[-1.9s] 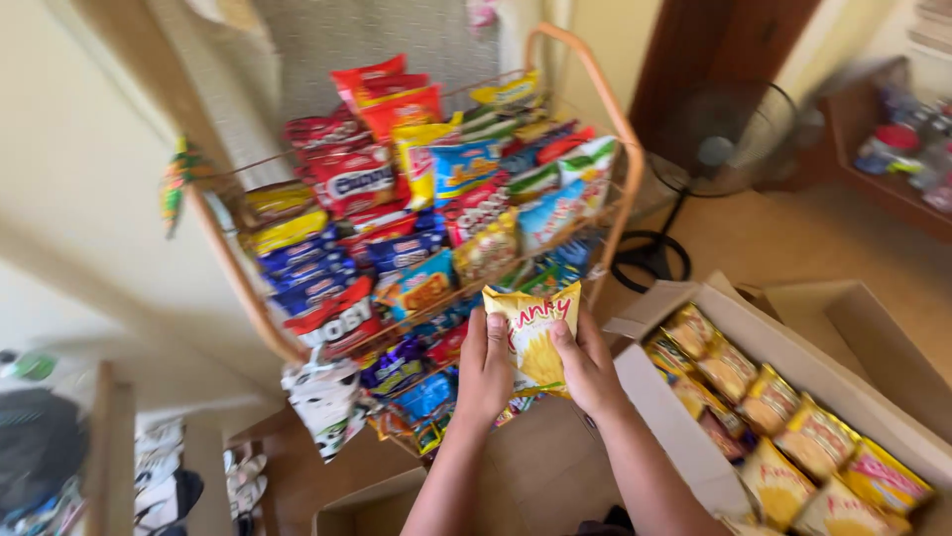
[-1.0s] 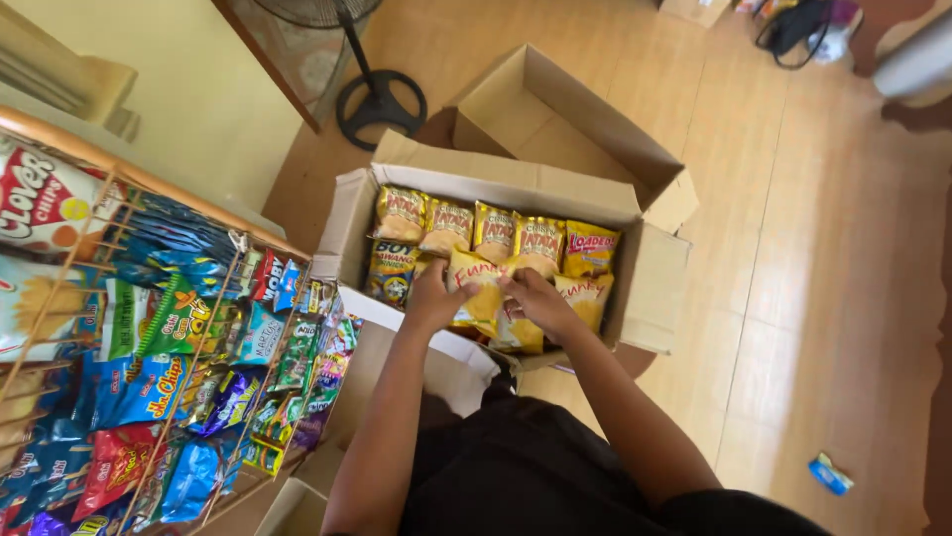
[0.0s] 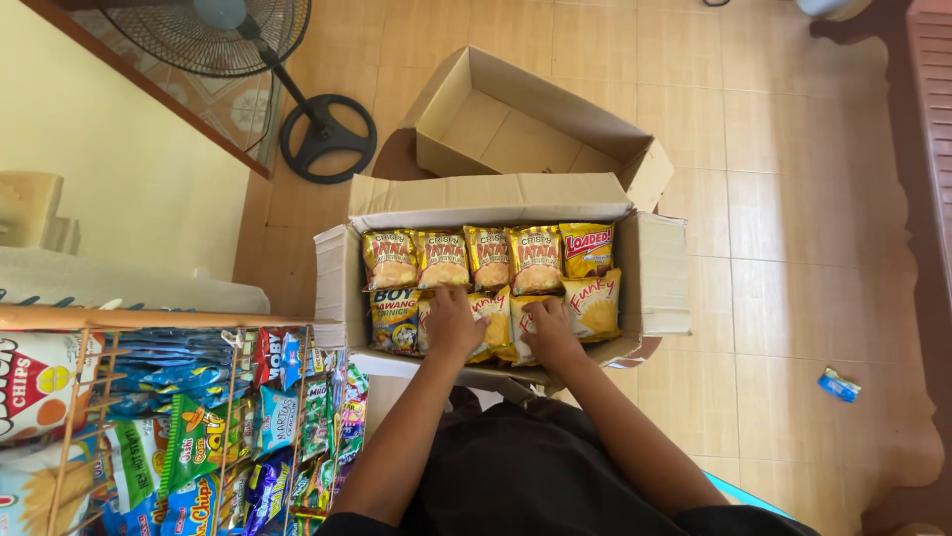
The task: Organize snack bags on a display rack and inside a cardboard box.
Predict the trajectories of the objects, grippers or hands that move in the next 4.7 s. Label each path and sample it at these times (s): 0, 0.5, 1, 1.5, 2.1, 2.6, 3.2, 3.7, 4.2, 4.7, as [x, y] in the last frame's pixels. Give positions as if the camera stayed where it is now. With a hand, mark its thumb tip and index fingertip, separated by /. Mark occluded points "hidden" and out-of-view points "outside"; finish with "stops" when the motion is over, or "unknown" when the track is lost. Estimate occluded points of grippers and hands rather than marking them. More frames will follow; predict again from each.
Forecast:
left hand: [488, 319]/[460, 288] [496, 344]/[492, 307] [497, 340]/[489, 315] [496, 291]/[491, 274] [474, 272]/[464, 254] [376, 371]/[354, 366] outside outside outside outside
right hand: [524, 337]/[526, 307] [523, 338]/[525, 308] [523, 331]/[526, 310] [509, 297]/[514, 284] [494, 276]/[490, 259] [378, 342]/[363, 327] outside outside outside outside

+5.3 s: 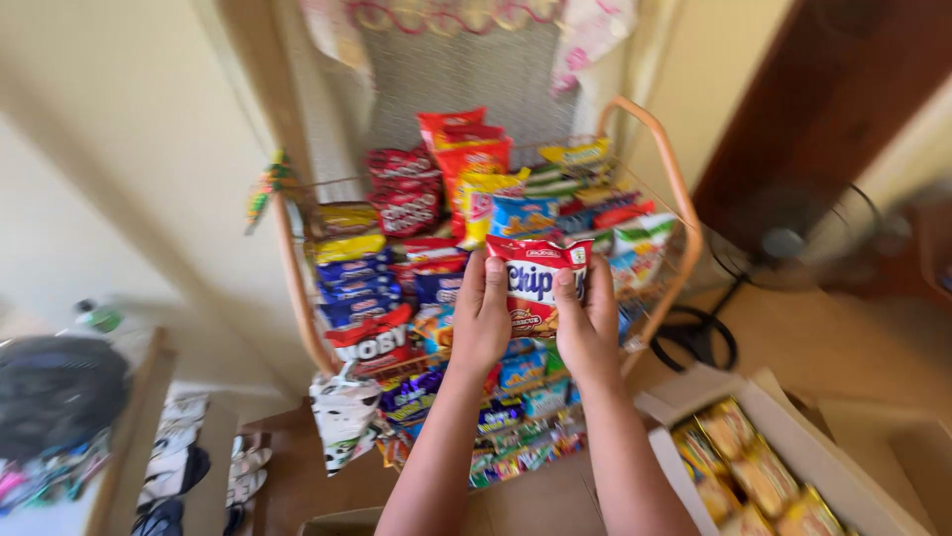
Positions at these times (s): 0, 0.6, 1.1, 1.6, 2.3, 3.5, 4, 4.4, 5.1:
red Chippy snack bag: [538, 283] [762, 443] [696, 488] [677, 500] stops
left hand: [492, 258]/[509, 259] [771, 412]/[754, 398] [730, 470]/[711, 450] [686, 480]/[678, 456] [674, 496]/[689, 467] [728, 437]/[739, 420] [744, 429]/[747, 402] [708, 368]/[703, 332] [485, 218]/[470, 196]
right hand: [564, 271]/[561, 254] [797, 450]/[800, 446] [731, 498]/[729, 508] [707, 514]/[732, 500] [690, 506]/[705, 477] [714, 467]/[725, 457] [749, 447]/[777, 434] [711, 374]/[720, 342] [506, 230]/[496, 201]

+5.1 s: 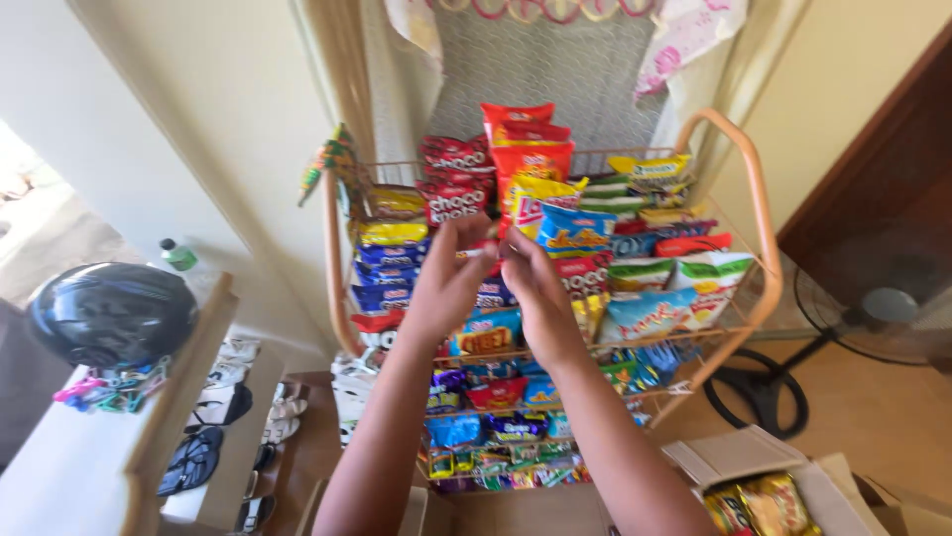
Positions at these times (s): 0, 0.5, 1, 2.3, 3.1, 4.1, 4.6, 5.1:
red Choco Knots bag 1: [455, 203] [459, 191] [445, 161] outside [742, 522] outside outside outside
red Choco Knots bag 2: hidden hidden [446, 108] [717, 527] [715, 498] [671, 497] [685, 498] [685, 498]
left hand: [491, 249]/[481, 221] [455, 173]/[434, 160] [426, 137]/[411, 134] [707, 505]/[710, 492] [699, 507]/[709, 505] [684, 515]/[698, 509] outside outside
right hand: [509, 267]/[508, 231] [441, 214]/[479, 166] [433, 195]/[471, 125] outside [714, 525]/[748, 528] outside/[726, 529] outside outside

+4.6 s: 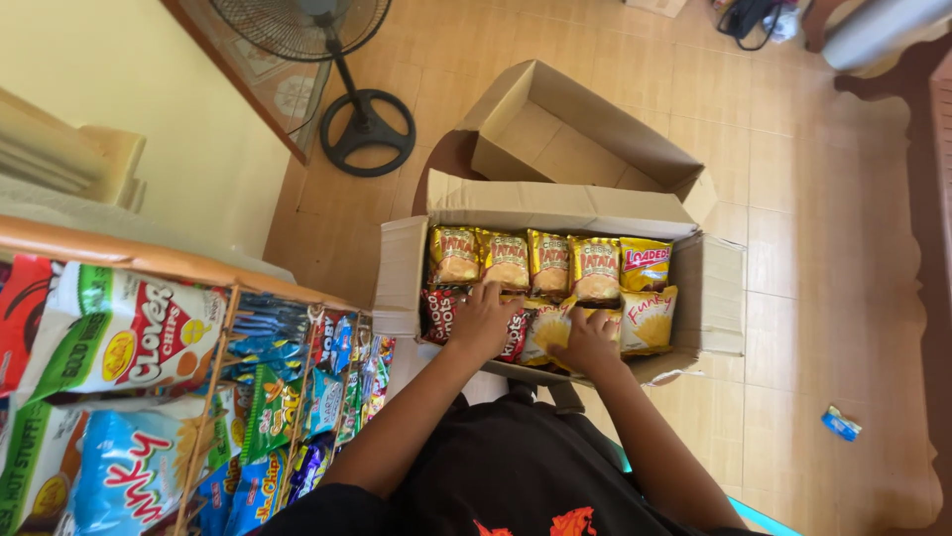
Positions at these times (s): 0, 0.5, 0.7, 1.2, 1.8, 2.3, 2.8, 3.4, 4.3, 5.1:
red Choco Knots bag 3: hidden hidden hidden hidden hidden outside outside outside hidden [579, 314]
left hand: [504, 331]/[521, 291] [507, 346]/[518, 306] [518, 329]/[528, 299] [538, 308]/[533, 292] [493, 304]/[479, 272] [383, 526]/[316, 467] outside outside unknown
right hand: [549, 348]/[576, 314] [554, 341]/[574, 308] [549, 322]/[567, 297] [539, 302]/[543, 282] [504, 308]/[488, 272] [398, 529]/[326, 449] outside outside unknown

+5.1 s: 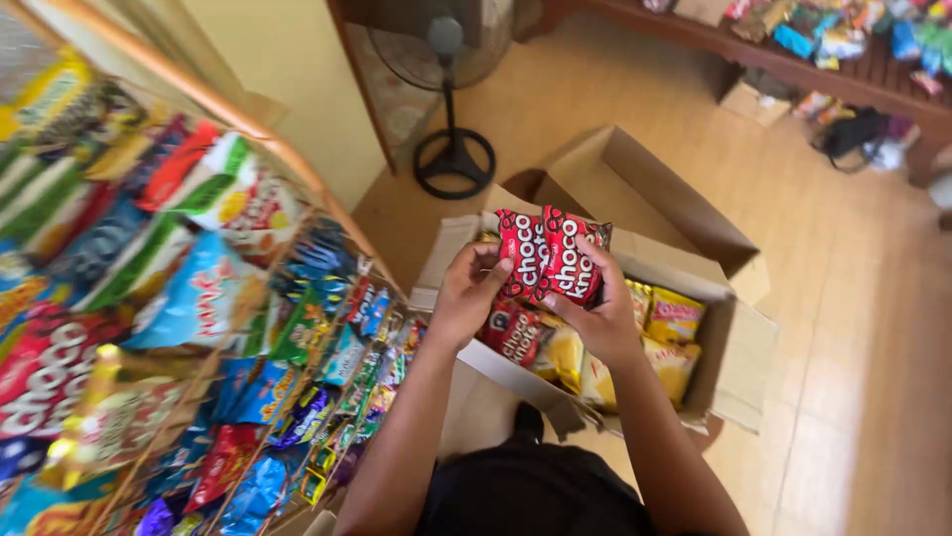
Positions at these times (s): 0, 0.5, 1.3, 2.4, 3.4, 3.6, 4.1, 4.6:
red Choco Knots bag 1: [515, 333] [515, 333] [515, 333] [515, 333] [499, 297] stops
red Choco Knots bag 3: [571, 259] [611, 318] [520, 255] [520, 253] stops
red Choco Knots bag 4: [522, 253] [562, 325] [485, 241] [478, 245] [483, 234] stops
left hand: [506, 263]/[505, 253] [555, 331]/[550, 303] [488, 241]/[495, 216] [484, 261]/[487, 232] [480, 294]/[485, 269] [484, 291]/[486, 270] [508, 257]/[513, 242] [511, 264]/[508, 248]
right hand: [548, 301]/[576, 241] [595, 348]/[617, 304] [509, 277]/[539, 235] [517, 274]/[534, 247] [497, 297]/[506, 272] [500, 294]/[509, 268] [533, 267]/[544, 257] [549, 266]/[550, 252]

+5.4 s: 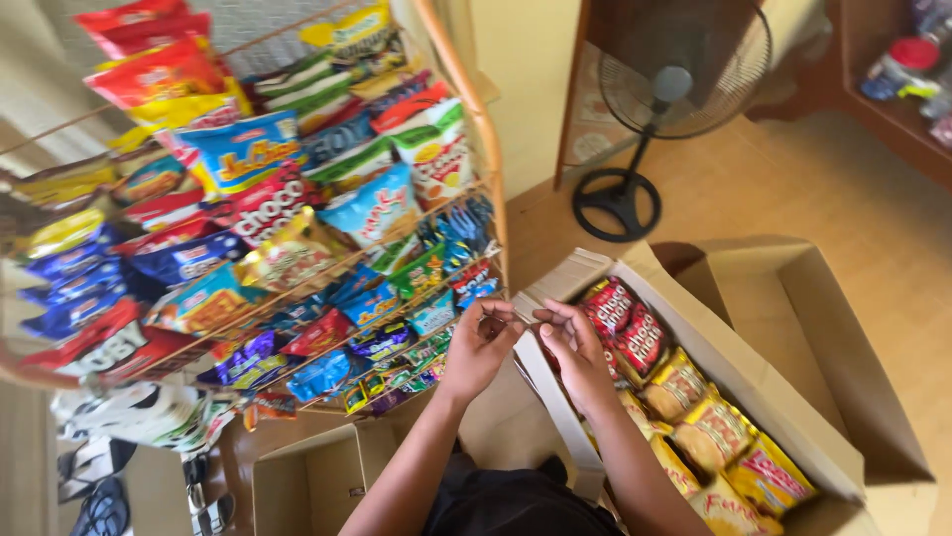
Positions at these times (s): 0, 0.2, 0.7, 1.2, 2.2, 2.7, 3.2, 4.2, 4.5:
red Choco Knots bag 5: [268, 205] [268, 205] [268, 205] [276, 199] [403, 291] [535, 341] [635, 392] [691, 376] [682, 379]
left hand: [519, 328]/[509, 310] [438, 315]/[427, 294] [193, 263]/[157, 243] [239, 215]/[190, 188] [353, 281]/[367, 280] [512, 313]/[520, 320] [624, 386]/[619, 380] [652, 362]/[671, 337] [656, 365]/[674, 337]
right hand: [546, 329]/[546, 303] [474, 314]/[472, 281] [298, 244]/[293, 198] [288, 183]/[284, 143] [413, 266]/[412, 251] [541, 368]/[565, 350] [658, 420]/[676, 422] [673, 383]/[720, 370] [661, 380]/[709, 371]

